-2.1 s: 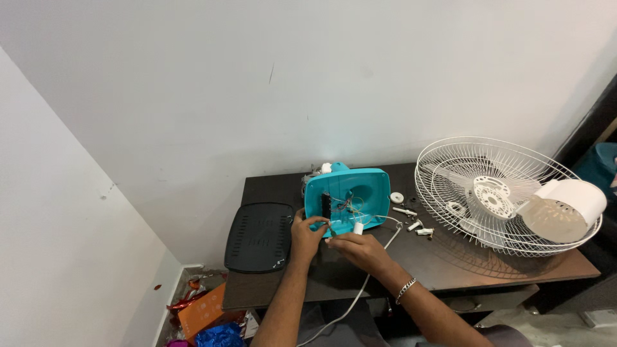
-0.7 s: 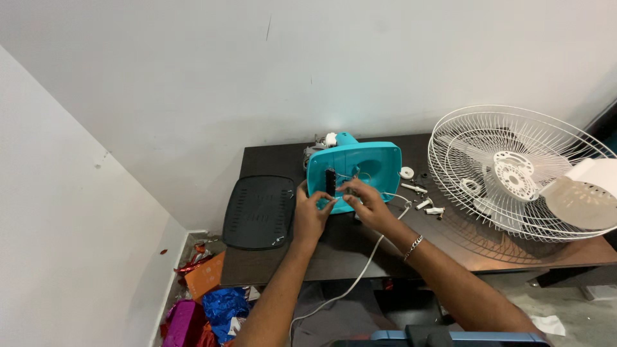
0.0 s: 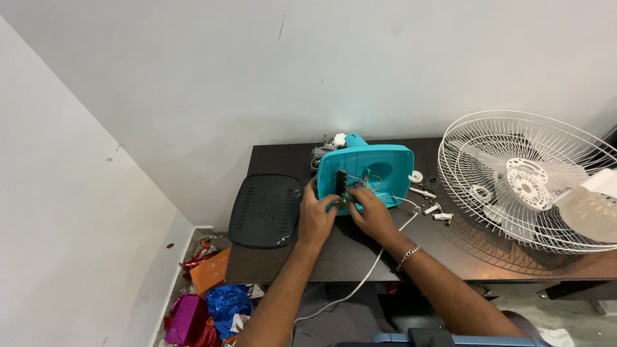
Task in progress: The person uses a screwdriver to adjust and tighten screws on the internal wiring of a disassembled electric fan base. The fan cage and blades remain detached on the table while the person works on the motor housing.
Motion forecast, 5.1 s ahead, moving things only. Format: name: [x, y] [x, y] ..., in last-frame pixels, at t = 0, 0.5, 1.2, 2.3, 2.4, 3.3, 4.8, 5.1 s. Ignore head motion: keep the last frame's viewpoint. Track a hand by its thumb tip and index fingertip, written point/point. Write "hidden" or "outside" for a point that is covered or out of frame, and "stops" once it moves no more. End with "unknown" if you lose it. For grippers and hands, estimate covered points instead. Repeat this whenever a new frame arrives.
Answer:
green-handled screwdriver: [347, 199] [357, 200] [368, 200] [351, 187] [352, 188] [412, 221] [415, 220] [397, 216]
black push-button switch block: [340, 182] [340, 182] [340, 182] [337, 180] [340, 184] [350, 208] stops
white power cord: [373, 266] [373, 266] [373, 266] [373, 266] [373, 266] [377, 265] [394, 273] [394, 273]
left hand: [340, 205]/[339, 197] [303, 192]/[300, 187] [295, 192]/[293, 179] [316, 188]/[310, 166] [313, 188]/[308, 165] [376, 282]/[366, 267] [341, 212]/[331, 194] [341, 216]/[328, 199]
right hand: [348, 204]/[348, 192] [353, 204]/[351, 196] [362, 201]/[358, 189] [332, 195]/[347, 186] [335, 199]/[349, 190] [397, 228]/[414, 212] [402, 220]/[409, 216] [385, 219]/[389, 210]

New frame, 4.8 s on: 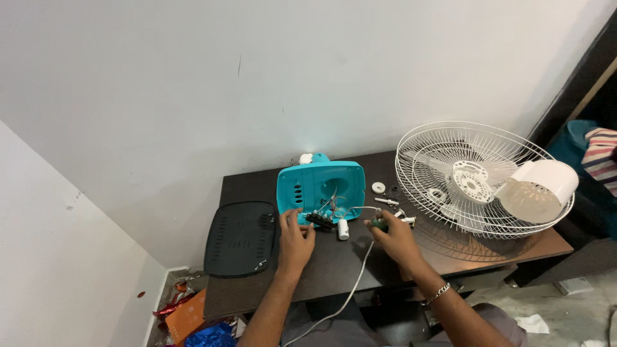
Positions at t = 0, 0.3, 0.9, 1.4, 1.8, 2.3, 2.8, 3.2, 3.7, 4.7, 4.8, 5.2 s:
teal fan base housing: [321, 192] [321, 192] [321, 192] [321, 192] [325, 194] [330, 194] stops
green-handled screwdriver: [379, 224] [361, 222] [355, 211] [351, 203] [348, 197] [348, 196] [345, 199] [345, 201] [343, 194] [330, 197] [331, 196] [343, 209]
black push-button switch block: [320, 221] [320, 221] [317, 216] [322, 217] [333, 196] [335, 196] [332, 200] [332, 201] [329, 195] [317, 195] stops
left hand: [311, 225]/[300, 209] [312, 229]/[298, 215] [311, 226]/[299, 212] [283, 201]/[264, 191] [286, 197]/[286, 192] [293, 202]/[293, 196] [275, 258]/[362, 264] [252, 186]/[285, 206] [303, 194]/[284, 181] [318, 209]/[300, 185] [320, 209]/[300, 186] [316, 208]/[295, 186]
right hand: [367, 225]/[374, 221] [351, 226]/[354, 217] [328, 228]/[324, 202] [331, 226]/[324, 211] [339, 203]/[338, 196] [337, 202]/[338, 192] [337, 207]/[340, 197] [336, 208]/[339, 199] [333, 201]/[336, 188] [318, 205]/[329, 187] [320, 205]/[333, 188] [334, 215]/[341, 213]

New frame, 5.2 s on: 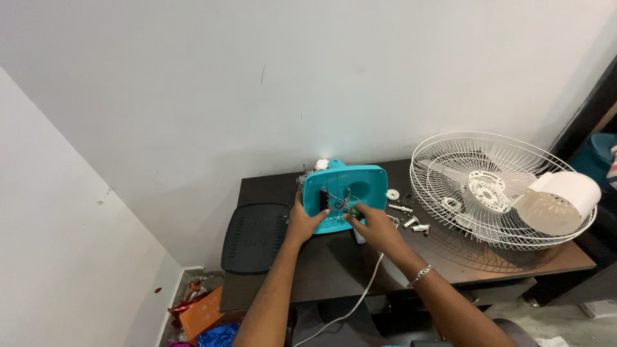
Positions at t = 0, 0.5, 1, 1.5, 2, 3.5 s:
green-handled screwdriver: [354, 213] [504, 236] [479, 300] [480, 287] [478, 290] hidden
right hand: [345, 218]/[353, 217] [489, 221]/[486, 221] [465, 289]/[467, 267] [469, 276]/[475, 255] [464, 282]/[466, 259] [556, 284]/[527, 276]

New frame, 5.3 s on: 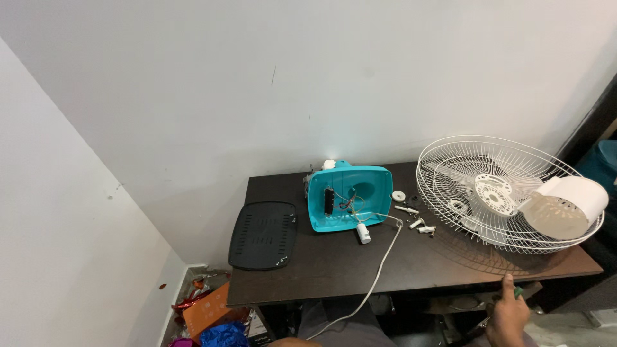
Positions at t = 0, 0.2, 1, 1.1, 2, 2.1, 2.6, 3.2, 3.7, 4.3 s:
green-handled screwdriver: [518, 292] [516, 295] [417, 261] [415, 265] [402, 275] [400, 273] [383, 264] [380, 258] [382, 241] [365, 233]
right hand: [511, 277]/[500, 282] [509, 279]/[498, 285] [407, 262]/[414, 255] [402, 268]/[413, 260] [399, 297]/[400, 261] [395, 291]/[392, 259] [373, 274]/[376, 262] [369, 265]/[374, 259] [366, 247]/[367, 242] [348, 234]/[347, 234]

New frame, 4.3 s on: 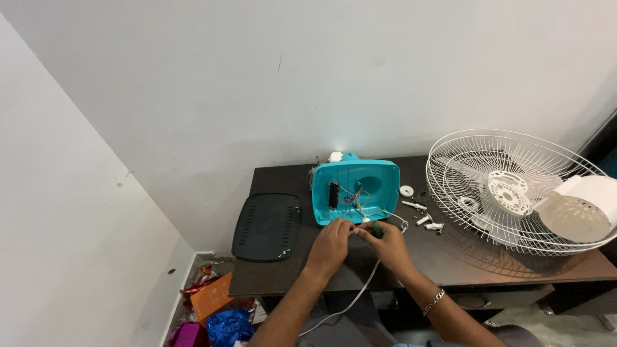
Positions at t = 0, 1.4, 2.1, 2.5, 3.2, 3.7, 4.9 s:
green-handled screwdriver: [376, 229] [362, 232] [337, 224] [334, 226] hidden hidden [331, 255]
left hand: [352, 231]/[351, 227] [297, 218]/[295, 211] [315, 228]/[317, 220] [309, 229]/[313, 224] [294, 206]/[295, 205] [282, 240]/[282, 233] [284, 233]/[281, 231]
right hand: [359, 229]/[358, 230] [349, 234]/[352, 240] [321, 225]/[326, 231] [318, 227]/[319, 231] [326, 279]/[343, 243] [336, 297]/[352, 266] [323, 269]/[325, 250]

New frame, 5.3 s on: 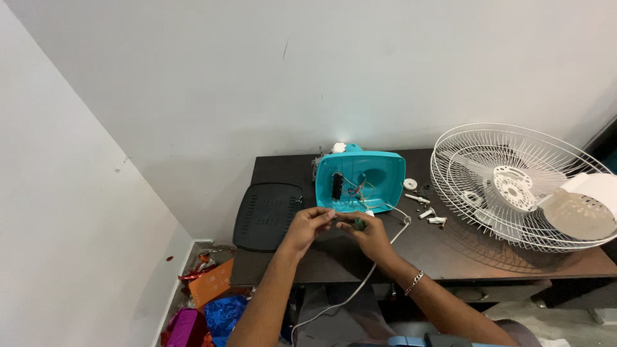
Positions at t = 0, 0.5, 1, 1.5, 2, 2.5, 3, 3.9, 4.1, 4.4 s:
green-handled screwdriver: [358, 224] [355, 225] [340, 224] [340, 229] [351, 221] [350, 220] [346, 221] [360, 186] [354, 184] [351, 181]
left hand: [332, 213]/[335, 216] [327, 225]/[336, 227] [284, 247]/[279, 243] [283, 241]/[281, 237] [315, 228]/[312, 211] [286, 223]/[284, 206] [303, 191]/[288, 178] [331, 193]/[324, 180] stops
right hand: [340, 227]/[338, 214] [339, 228]/[338, 218] [325, 229]/[324, 222] [325, 233]/[323, 226] [332, 223]/[331, 218] [332, 223]/[332, 221] [330, 223]/[329, 220] [350, 188]/[347, 187] [343, 185]/[342, 184] [339, 181]/[338, 181]

